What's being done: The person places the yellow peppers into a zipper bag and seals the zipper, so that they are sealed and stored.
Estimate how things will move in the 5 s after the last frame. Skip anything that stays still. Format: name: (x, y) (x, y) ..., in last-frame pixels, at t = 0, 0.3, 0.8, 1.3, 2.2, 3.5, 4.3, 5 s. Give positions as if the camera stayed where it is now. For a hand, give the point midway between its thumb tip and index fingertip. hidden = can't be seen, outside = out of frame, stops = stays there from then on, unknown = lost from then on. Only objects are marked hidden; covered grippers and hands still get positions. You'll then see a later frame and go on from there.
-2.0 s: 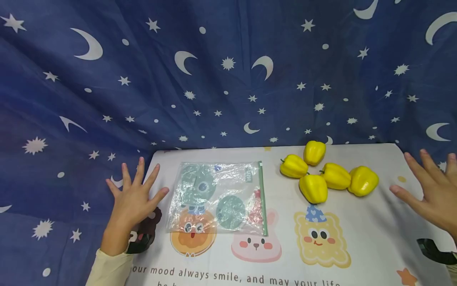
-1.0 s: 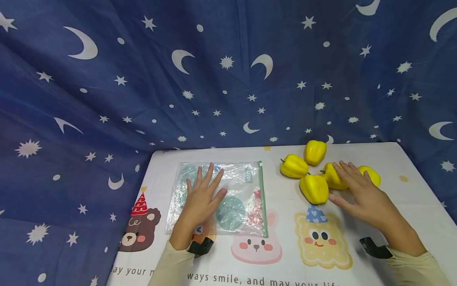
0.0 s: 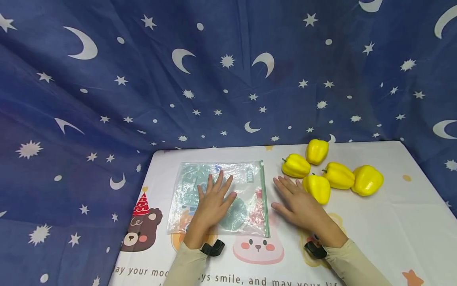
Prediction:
left hand: (233, 185) (230, 184) (226, 183) (225, 184) (211, 191) (199, 193) (195, 193) (191, 193)
right hand: (273, 192) (270, 192) (267, 195) (264, 195) stops

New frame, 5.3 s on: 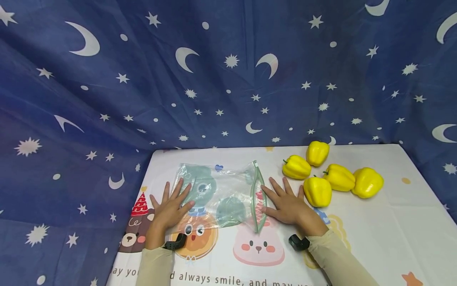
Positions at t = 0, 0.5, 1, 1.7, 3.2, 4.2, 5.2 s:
yellow bell pepper: (318, 192) (318, 192) (318, 192) (318, 192) (315, 191) (302, 194) (286, 197)
right hand: (262, 198) (262, 201) (275, 199) (308, 188) (315, 193) (297, 194) (284, 194)

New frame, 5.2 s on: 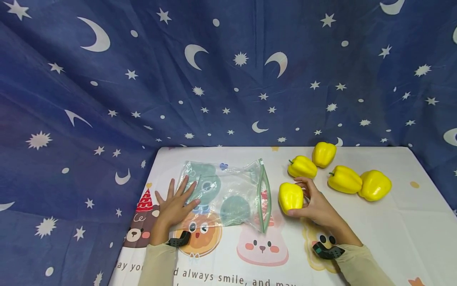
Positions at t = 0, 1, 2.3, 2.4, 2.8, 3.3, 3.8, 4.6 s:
yellow bell pepper: (291, 198) (275, 195) (266, 196) (266, 196) (260, 196) (254, 198) (250, 200) (245, 201)
right hand: (289, 194) (274, 195) (270, 191) (271, 191) (269, 195) (266, 197) (265, 202) (262, 204)

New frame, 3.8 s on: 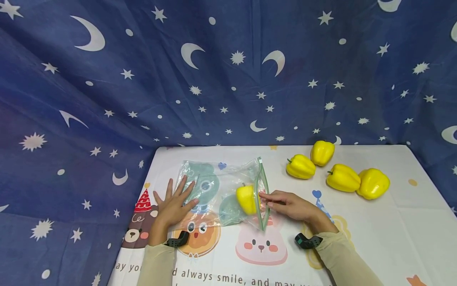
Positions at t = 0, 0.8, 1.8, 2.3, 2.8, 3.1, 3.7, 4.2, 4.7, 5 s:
yellow bell pepper: (301, 167) (301, 167) (301, 167) (300, 167) (299, 167) (299, 167) (297, 170) (293, 175) (291, 178) (284, 181)
right hand: (264, 201) (261, 203) (290, 174) (298, 165) (299, 165) (299, 165) (296, 165) (296, 169) (292, 174) (286, 177)

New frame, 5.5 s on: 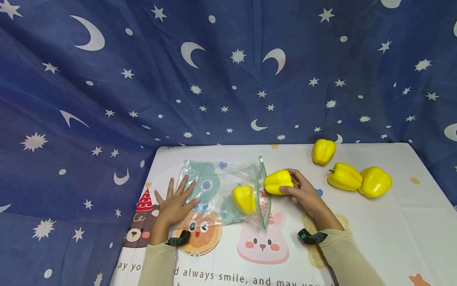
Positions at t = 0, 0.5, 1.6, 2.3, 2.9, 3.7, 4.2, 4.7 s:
yellow bell pepper: (278, 182) (271, 182) (265, 182) (263, 182) (254, 180) (250, 179) (245, 179) (243, 178)
right hand: (280, 179) (275, 180) (273, 175) (273, 178) (265, 181) (260, 177) (257, 178) (256, 179)

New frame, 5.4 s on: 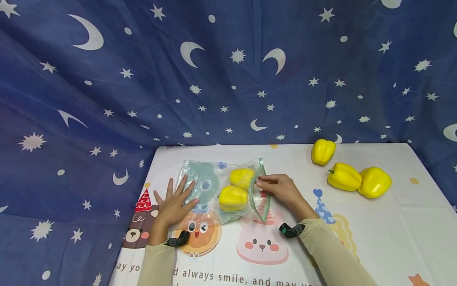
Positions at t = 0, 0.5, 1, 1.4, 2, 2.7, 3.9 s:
right hand: (256, 181) (269, 178) (292, 170) (314, 166) (334, 162) (343, 166) (337, 168)

